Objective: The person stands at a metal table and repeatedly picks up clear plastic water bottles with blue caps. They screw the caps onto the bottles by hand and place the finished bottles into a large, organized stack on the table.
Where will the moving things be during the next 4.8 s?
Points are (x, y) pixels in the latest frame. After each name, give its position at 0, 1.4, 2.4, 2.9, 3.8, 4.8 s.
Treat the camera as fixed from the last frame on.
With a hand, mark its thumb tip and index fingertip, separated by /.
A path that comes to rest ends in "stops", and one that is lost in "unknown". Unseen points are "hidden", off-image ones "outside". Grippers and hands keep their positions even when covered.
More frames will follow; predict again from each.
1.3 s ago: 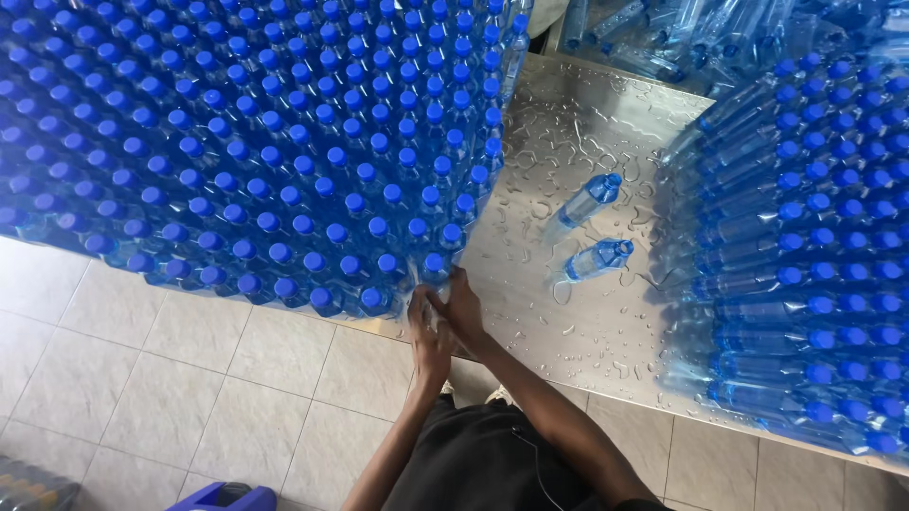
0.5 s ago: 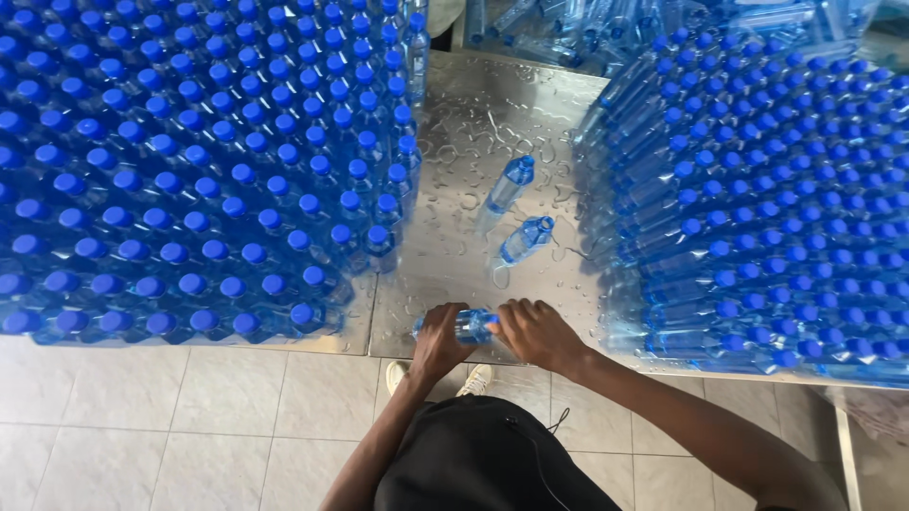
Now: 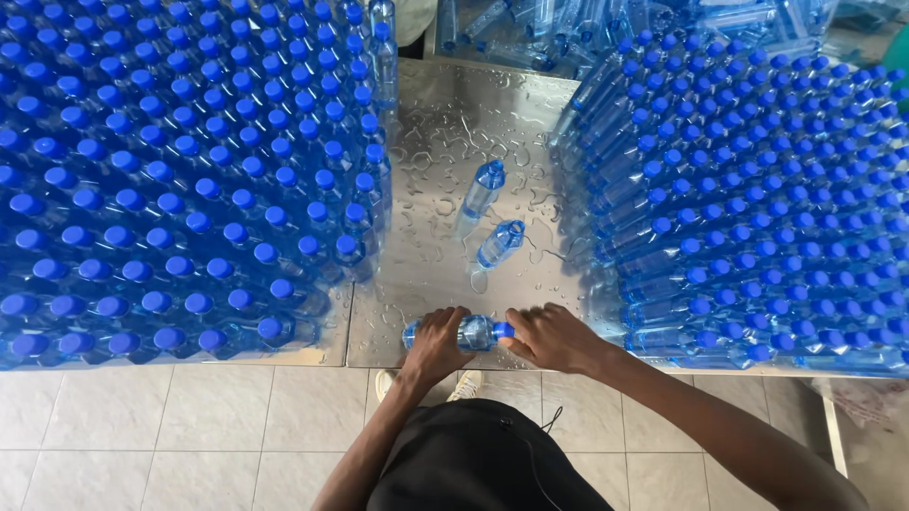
clear water bottle with blue cap: (457, 334) (501, 334) hidden hidden hidden hidden
clear water bottle with blue cap: (354, 261) (354, 261) (354, 261) (372, 305) (457, 339) (539, 339)
left hand: (476, 353)/(469, 317) (509, 332)/(517, 324) (380, 393)/(368, 367) (387, 338)/(344, 308) (473, 361)/(473, 318) (543, 342)/(552, 335)
right hand: (503, 336)/(511, 326) (542, 347)/(565, 368) (438, 318)/(434, 289) (367, 312)/(390, 278) (485, 354)/(495, 314) (570, 370)/(582, 380)

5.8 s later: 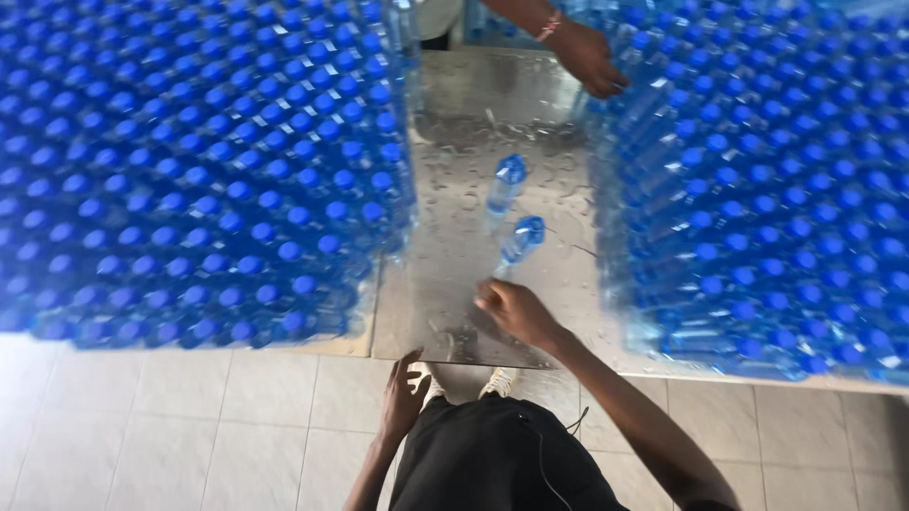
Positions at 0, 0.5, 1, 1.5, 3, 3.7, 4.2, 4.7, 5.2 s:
clear water bottle with blue cap: (379, 231) (382, 249) (434, 317) (453, 316) (612, 334) hidden hidden hidden hidden
clear water bottle with blue cap: hidden (389, 203) (389, 203) (389, 203) (389, 203) (389, 203) (375, 275) (431, 299) (476, 330)
left hand: (426, 378)/(421, 350) (405, 358)/(391, 335) (468, 347)/(444, 283) (480, 326)/(469, 294) (607, 370)/(606, 306) (425, 366)/(418, 338) (405, 358)/(378, 333) (463, 307)/(442, 272) (491, 354)/(499, 310)
right hand: (477, 303)/(478, 298) (383, 259)/(406, 235) (464, 341)/(451, 303) (494, 301)/(517, 323) (621, 337)/(631, 323) (453, 317)/(449, 291) (371, 287)/(385, 257) (449, 301)/(429, 276) (506, 351)/(519, 317)

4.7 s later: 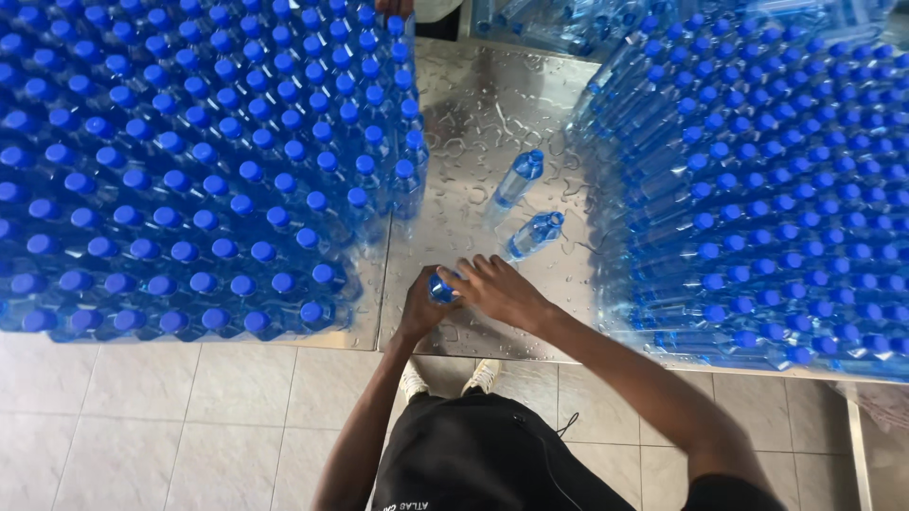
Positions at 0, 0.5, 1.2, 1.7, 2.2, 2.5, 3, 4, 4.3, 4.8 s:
clear water bottle with blue cap: (440, 291) (489, 323) (526, 367) (588, 343) (613, 359) (660, 346) (677, 347) hidden hidden hidden
clear water bottle with blue cap: hidden hidden hidden hidden hidden hidden hidden (396, 336) (468, 328) (518, 337)
left hand: (467, 300)/(445, 265) (497, 348)/(506, 305) (533, 411)/(548, 364) (605, 347)/(608, 344) (609, 369)/(627, 352) (658, 379)/(644, 327) (447, 361)/(438, 336) (409, 339)/(393, 326) (471, 341)/(478, 308) (522, 362)/(525, 311)
right hand: (459, 293)/(441, 268) (518, 344)/(529, 312) (558, 380)/(568, 370) (639, 360)/(628, 405) (658, 370)/(653, 388) (680, 358)/(696, 362) (692, 354)/(730, 341) (413, 356)/(428, 336) (498, 335)/(514, 314) (543, 317)/(557, 321)

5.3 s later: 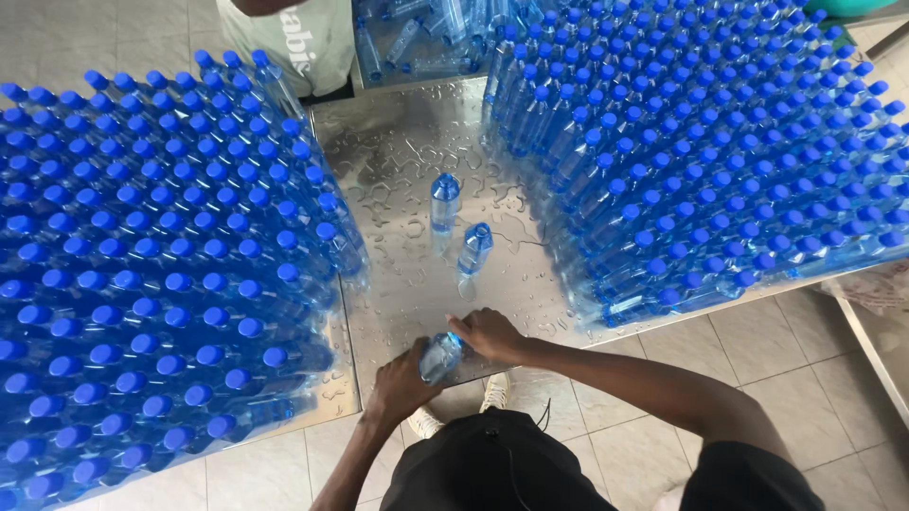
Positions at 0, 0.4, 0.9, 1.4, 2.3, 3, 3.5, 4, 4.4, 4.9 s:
clear water bottle with blue cap: (435, 361) (455, 372) (513, 349) (532, 268) hidden hidden hidden hidden hidden hidden
clear water bottle: hidden hidden hidden hidden (341, 250) (432, 313) (429, 318) (432, 334) (443, 321) (449, 317)
blue bottle cap: hidden hidden hidden hidden (325, 232) (412, 264) (402, 272) (402, 289) (417, 311) (432, 298)
left hand: (451, 381)/(431, 344) (476, 392)/(471, 352) (543, 366)/(541, 324) (562, 277)/(526, 247) (398, 386)/(397, 364) (382, 398)/(391, 384) (402, 387)/(404, 371) (387, 288)/(401, 263) (438, 298)/(418, 290) (442, 287)/(424, 310)
right hand: (447, 310)/(474, 341) (502, 328)/(519, 355) (561, 321)/(574, 325) (552, 243)/(553, 241) (336, 279)/(345, 226) (429, 317)/(423, 311) (420, 323)/(418, 311) (434, 345)/(417, 326) (428, 343)/(444, 304) (429, 334)/(449, 300)

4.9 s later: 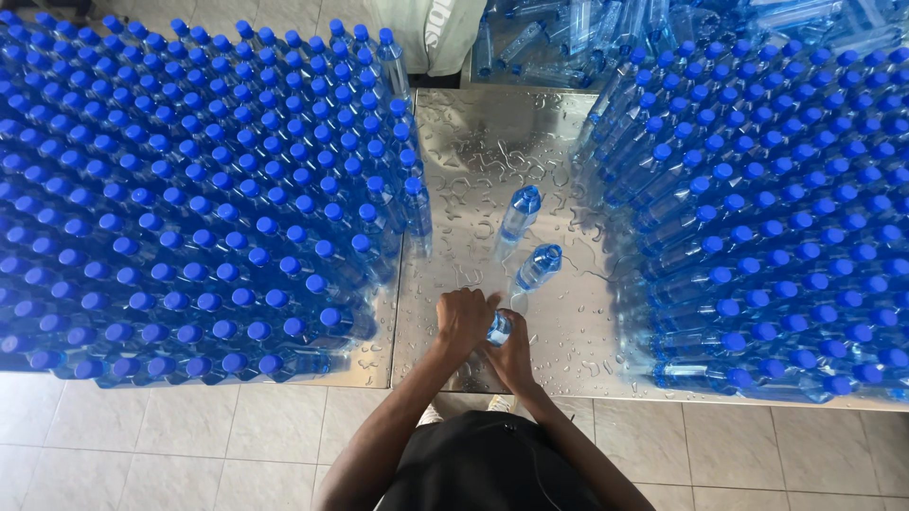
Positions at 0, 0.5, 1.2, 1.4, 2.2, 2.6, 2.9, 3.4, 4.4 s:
clear water bottle: (497, 328) (511, 316) (494, 263) stops
blue bottle cap: (488, 306) (505, 298) (464, 337) (518, 366) hidden hidden hidden hidden hidden
clear water bottle with blue cap: hidden hidden hidden hidden hidden hidden hidden (359, 328) (450, 351)
left hand: (501, 298)/(476, 314) (503, 314)/(516, 309) (475, 342)/(462, 322) (518, 377)/(524, 350) (526, 354)/(518, 332) (486, 365)/(484, 344) (409, 386)/(414, 374) (361, 389)/(358, 368) (468, 361)/(450, 343)
right hand: (474, 338)/(502, 311) (487, 324)/(514, 302) (502, 314)/(516, 300) (524, 351)/(514, 349) (807, 162)/(772, 149) (538, 289)/(519, 291) (437, 317)/(427, 323) (350, 344)/(360, 307) (482, 300)/(472, 289)

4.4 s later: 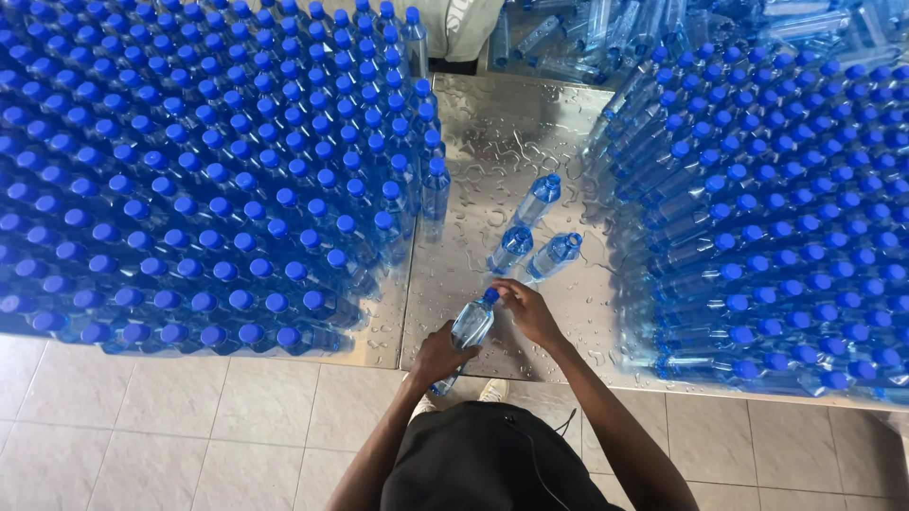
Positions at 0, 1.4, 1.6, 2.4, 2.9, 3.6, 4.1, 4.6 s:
clear water bottle with blue cap: (464, 338) (469, 307) (470, 307) (502, 378) (530, 385) (583, 348) (600, 296) hidden
left hand: (482, 349)/(463, 331) (492, 346)/(466, 283) (488, 342)/(464, 282) (505, 410)/(534, 362) (526, 414)/(565, 385) (588, 372)/(593, 328) (614, 316)/(600, 272) (524, 363)/(521, 333)
right hand: (500, 289)/(489, 278) (514, 290)/(503, 279) (510, 293)/(497, 276) (561, 386)/(562, 360) (586, 397)/(597, 374) (618, 340)/(632, 331) (624, 271)/(641, 277) (664, 182)/(689, 167)

